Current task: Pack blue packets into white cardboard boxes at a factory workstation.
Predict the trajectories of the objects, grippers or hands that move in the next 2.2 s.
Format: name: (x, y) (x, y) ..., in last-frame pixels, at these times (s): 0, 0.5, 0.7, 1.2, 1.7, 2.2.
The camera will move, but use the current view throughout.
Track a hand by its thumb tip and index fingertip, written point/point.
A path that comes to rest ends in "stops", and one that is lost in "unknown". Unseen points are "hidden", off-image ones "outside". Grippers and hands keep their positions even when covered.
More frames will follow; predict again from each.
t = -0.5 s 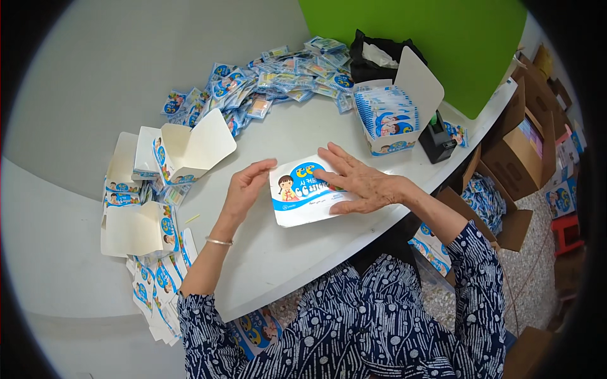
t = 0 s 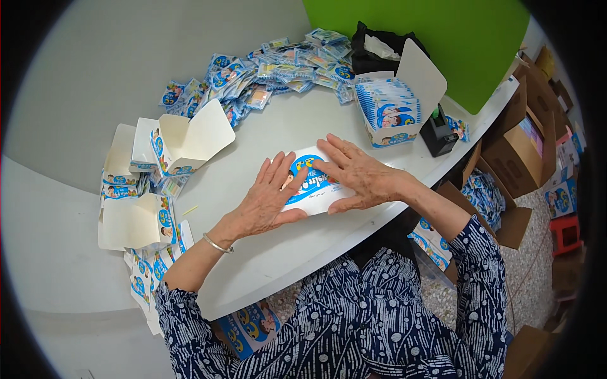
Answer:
left hand: (304, 215)/(305, 170) (299, 209)/(314, 175) (305, 208)/(317, 179) stops
right hand: (330, 213)/(316, 162) (329, 203)/(320, 165) (327, 203)/(319, 168) (325, 197)/(318, 166) (339, 194)/(340, 174) (359, 186)/(343, 170)

